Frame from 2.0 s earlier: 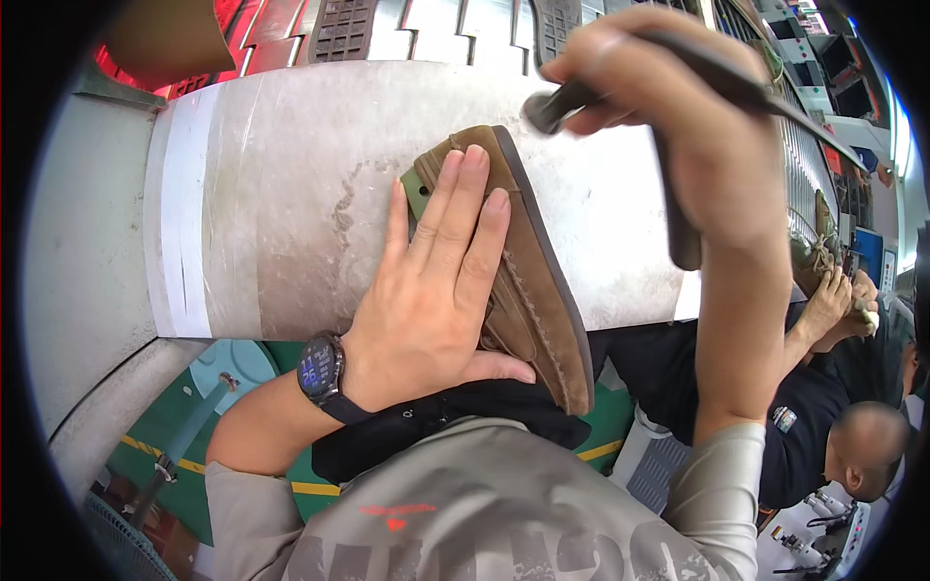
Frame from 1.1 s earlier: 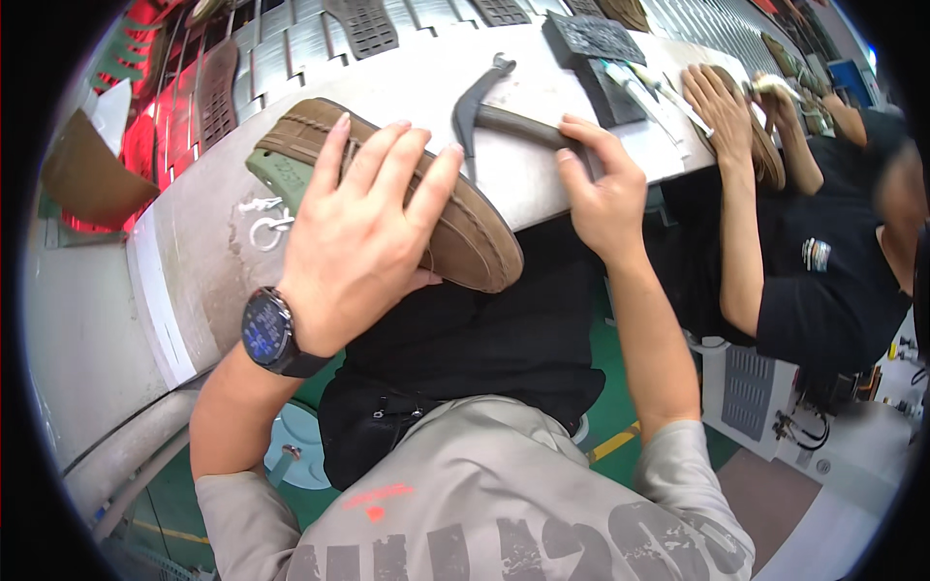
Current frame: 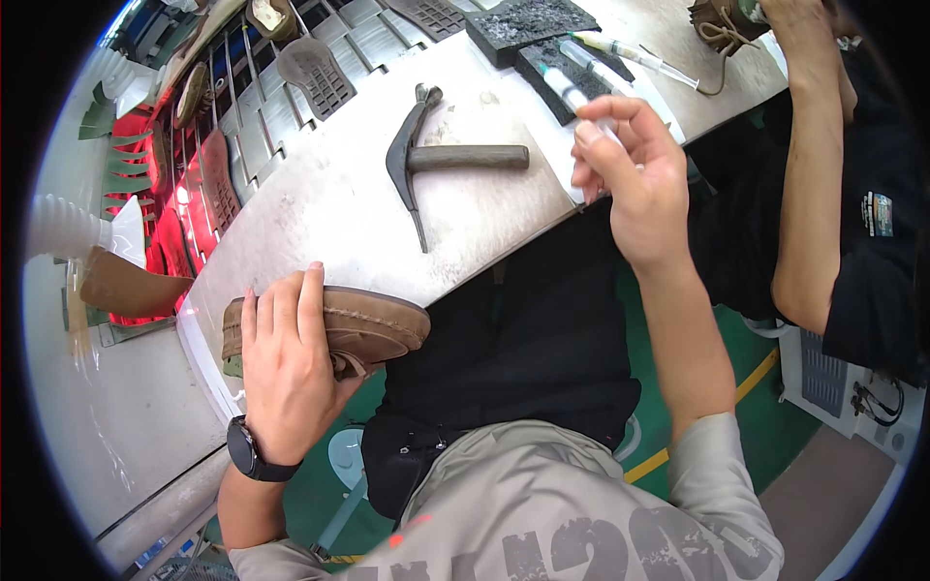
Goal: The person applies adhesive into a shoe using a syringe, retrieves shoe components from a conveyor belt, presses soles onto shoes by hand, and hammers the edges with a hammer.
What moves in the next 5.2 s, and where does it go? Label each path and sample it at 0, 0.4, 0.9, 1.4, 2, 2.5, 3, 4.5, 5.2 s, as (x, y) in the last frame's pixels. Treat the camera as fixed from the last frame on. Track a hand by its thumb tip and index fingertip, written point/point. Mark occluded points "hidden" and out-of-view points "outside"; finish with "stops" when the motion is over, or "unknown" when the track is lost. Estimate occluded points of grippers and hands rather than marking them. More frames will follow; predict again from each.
brown and green boat shoe: (331, 328) (336, 323) (338, 328) (327, 333) (328, 332) (332, 329) (333, 327) (307, 302) (193, 332)
glue syringe with green needle: (584, 109) (570, 168) (494, 352) (467, 340) (477, 325) (491, 336) (498, 342) (563, 90) (567, 70)
left hand: (344, 367)/(314, 257) (328, 365)/(322, 254) (323, 369)/(323, 259) (324, 371)/(315, 263) (323, 375)/(315, 263) (324, 370)/(319, 259) (322, 371)/(319, 261) (316, 343)/(276, 246) (197, 364)/(160, 326)
right hand: (578, 127)/(573, 107) (589, 210)/(558, 181) (536, 425)/(500, 376) (514, 395)/(472, 361) (535, 320)/(506, 355) (550, 338)/(517, 366) (561, 344)/(520, 371) (579, 116)/(554, 89) outside

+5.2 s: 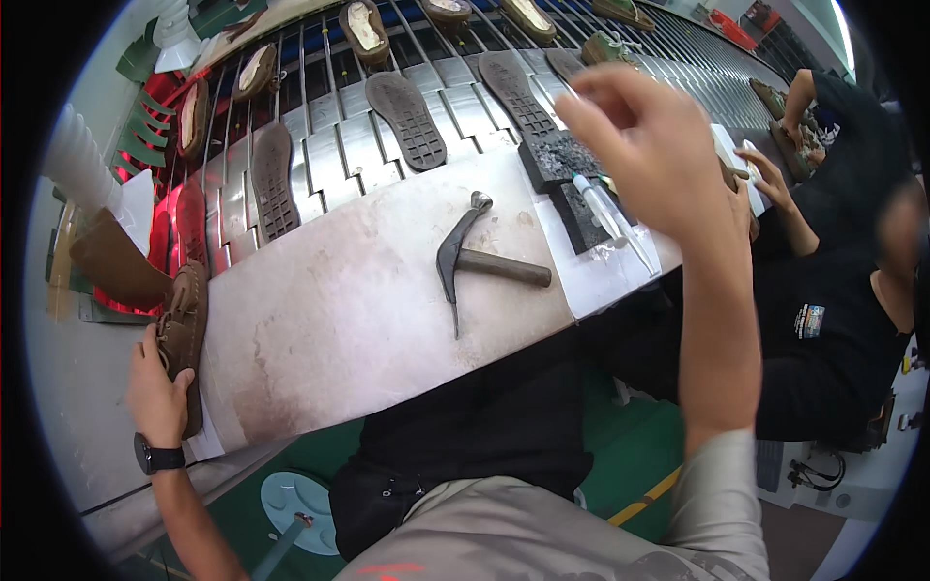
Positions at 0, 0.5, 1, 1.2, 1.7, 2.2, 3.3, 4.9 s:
brown and green boat shoe: (183, 341) (171, 360) stops
dark brown rubber sole: (570, 70) (513, 72) (458, 9) (462, 11) (352, 307) (446, 324) (325, 380) (346, 301)
brown and green boat shoe: (448, 10) (448, 10) (439, 15) (446, 17) (277, 312) (236, 392) (190, 457) (258, 351)
left hand: (179, 374)/(149, 322) (297, 421)/(268, 381) (299, 420)/(274, 399) (292, 409)/(265, 383) (299, 362)/(272, 341) (177, 345)/(175, 302) (78, 373)/(238, 297) (166, 179)/(292, 153)
right hand: (560, 103)/(582, 89) (502, 83)/(535, 64) (455, 25)/(473, 4) (454, 33)/(479, 14) (349, 271)/(314, 294) (429, 352)/(418, 316) (324, 449)/(311, 397) (350, 345)/(319, 320)

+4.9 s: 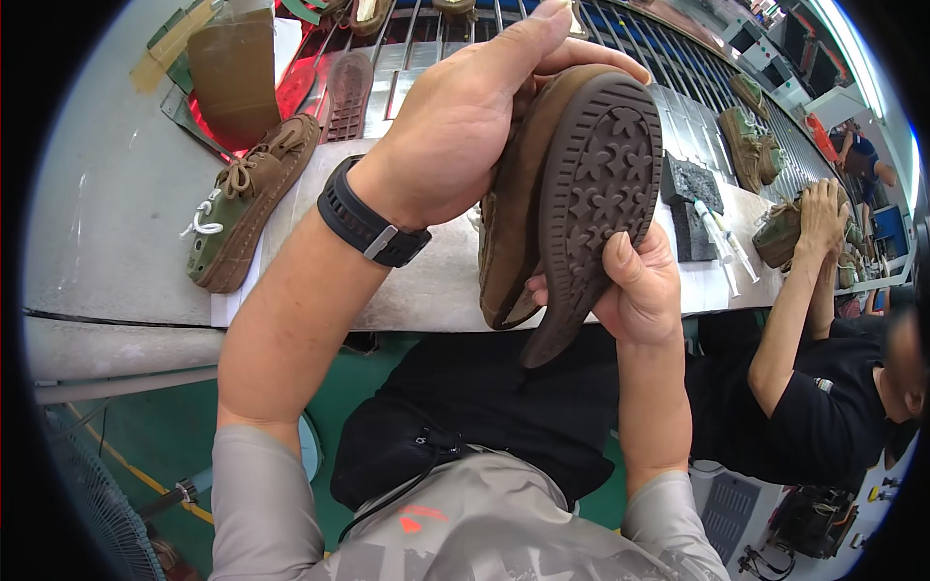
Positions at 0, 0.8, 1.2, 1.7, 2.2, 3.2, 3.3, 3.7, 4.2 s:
dark brown rubber sole: (596, 203) (597, 195) (564, 232) (465, 316) (414, 326) (439, 309) (442, 306) (445, 306) (508, 309)
brown and green boat shoe: (526, 196) (521, 204) (505, 218) (466, 247) (429, 263) (441, 269) (444, 264) (449, 258) (474, 259)
left hand: outside/(633, 71) (624, 71)/(625, 58) (548, 147)/(575, 70) (369, 314)/(439, 189) (338, 266)/(365, 218) (406, 310)/(398, 276) (410, 306)/(399, 276) (417, 294)/(408, 270) (573, 236)/(583, 170)
right hand: (622, 234)/(564, 206) (626, 203)/(576, 180) (594, 269)/(542, 231) (483, 348)/(489, 341) (431, 354)/(454, 352) (489, 292)/(499, 273) (488, 290)/(500, 270) (484, 293)/(495, 272) (616, 310)/(631, 285)

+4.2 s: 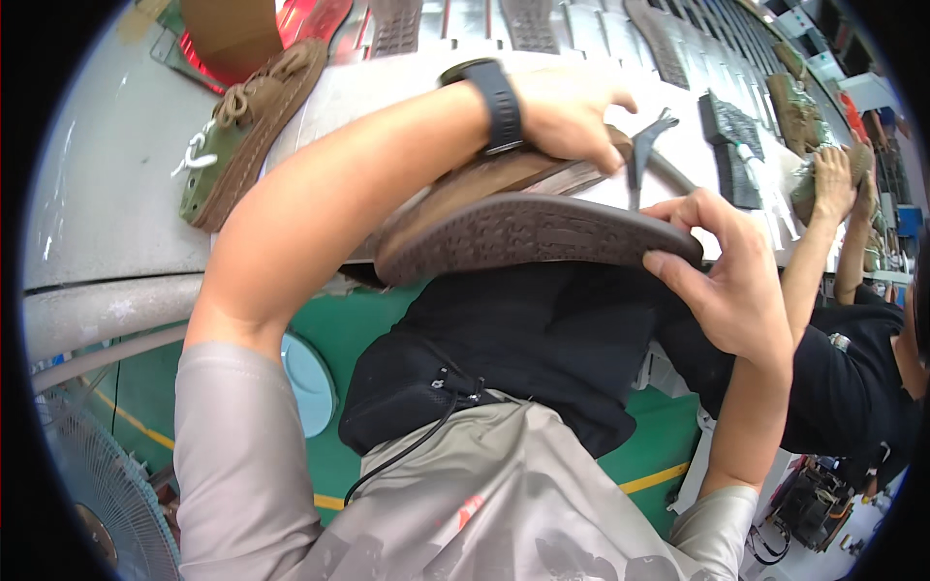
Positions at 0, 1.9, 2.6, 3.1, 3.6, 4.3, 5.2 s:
dark brown rubber sole: (541, 237) (577, 173) (412, 234) (477, 86) (481, 86) (473, 113) (486, 117)
brown and green boat shoe: (501, 182) (505, 131) (343, 164) (420, 103) (427, 108) (429, 125) (445, 133)
left hand: (613, 162)/(622, 95) (608, 223)/outside (284, 155)/(374, 59) outside outside outside outside/(420, 23)
right hand: (662, 245)/(680, 218) (499, 263)/(548, 179) (436, 261)/(418, 176) (471, 84)/outside (466, 96)/(436, 10) (447, 61)/(455, 20) (431, 58)/(479, 43)

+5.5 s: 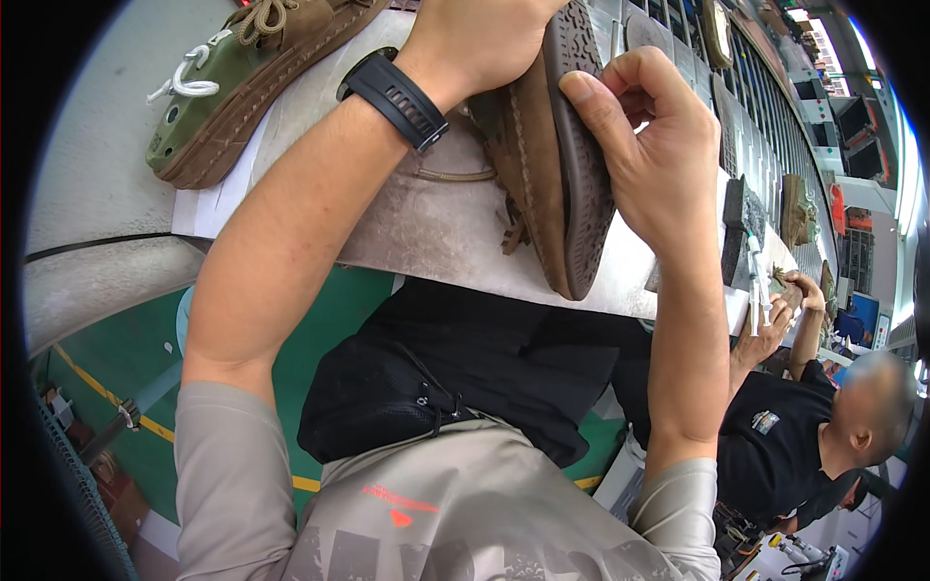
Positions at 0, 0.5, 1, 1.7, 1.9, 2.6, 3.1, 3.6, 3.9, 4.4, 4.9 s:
dark brown rubber sole: (583, 153) (589, 156) (591, 152) (595, 155) (592, 150) (593, 152) (594, 356) (531, 431) (502, 345) (533, 283) (540, 272)
brown and green boat shoe: (529, 153) (532, 152) (531, 156) (536, 159) (534, 153) (535, 153) (610, 283) (573, 330) (488, 274) (536, 226) (548, 223)
left hand: outside/(542, 6) outside/(542, 12) outside/(540, 12) outside/(553, 15) outside/(556, 11) outside (582, 484)/(632, 192) (518, 515)/(534, 334) (426, 374)/(411, 284) (489, 280)/(493, 205) (514, 274)/(516, 209)
right hand: (561, 82)/(607, 93) (562, 109)/(603, 90) (563, 150)/(603, 95) (569, 231)/(619, 98) (567, 218)/(608, 99) (555, 129)/(605, 65) (586, 357)/(674, 274) (540, 415)/(597, 385) (494, 348)/(533, 308) (582, 271)/(608, 254) (561, 264)/(605, 247)

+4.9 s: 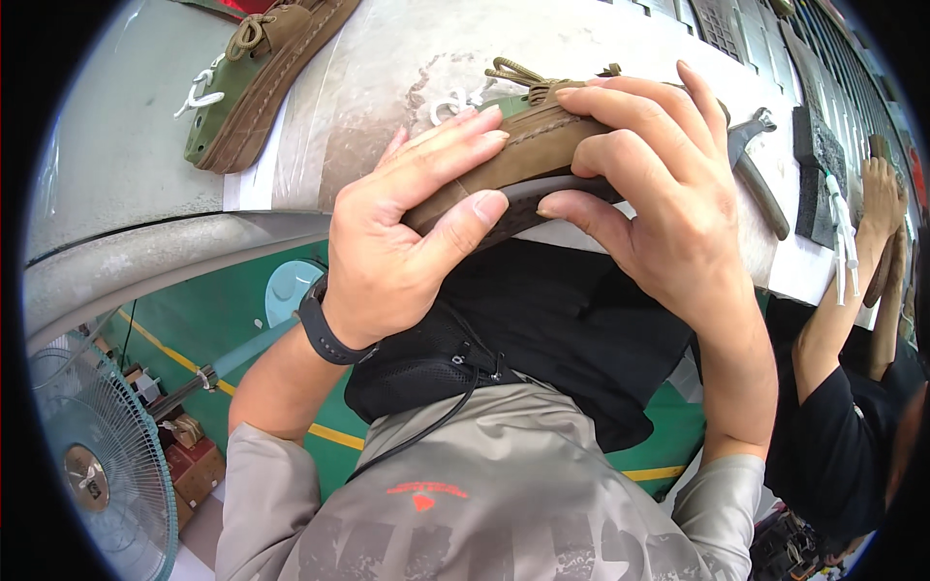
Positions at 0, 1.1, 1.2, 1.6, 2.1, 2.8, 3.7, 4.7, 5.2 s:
dark brown rubber sole: (530, 200) (596, 172) (585, 174) (616, 191) (620, 190) (626, 188) (619, 197) (626, 186) (527, 131)
brown and green boat shoe: (530, 145) (572, 125) (564, 121) (590, 139) (594, 139) (601, 145) (611, 143) (593, 140) (516, 179)
left hand: (497, 204)/(497, 136) (541, 174)/(539, 93) (555, 179)/(577, 64) (598, 202)/(593, 73) (598, 196)/(590, 69) (605, 196)/(602, 68) (602, 203)/(598, 69) (596, 197)/(585, 73) (389, 64)/(423, 32)
right hand: (562, 193)/(603, 163) (618, 164)/(651, 119) (642, 132)/(675, 83) (705, 20)/(658, 52) (656, 41)/(659, 56) (672, 36)/(683, 32) (635, 96)/(694, 49) (658, 94)/(638, 49) (658, 92)/(654, 142)

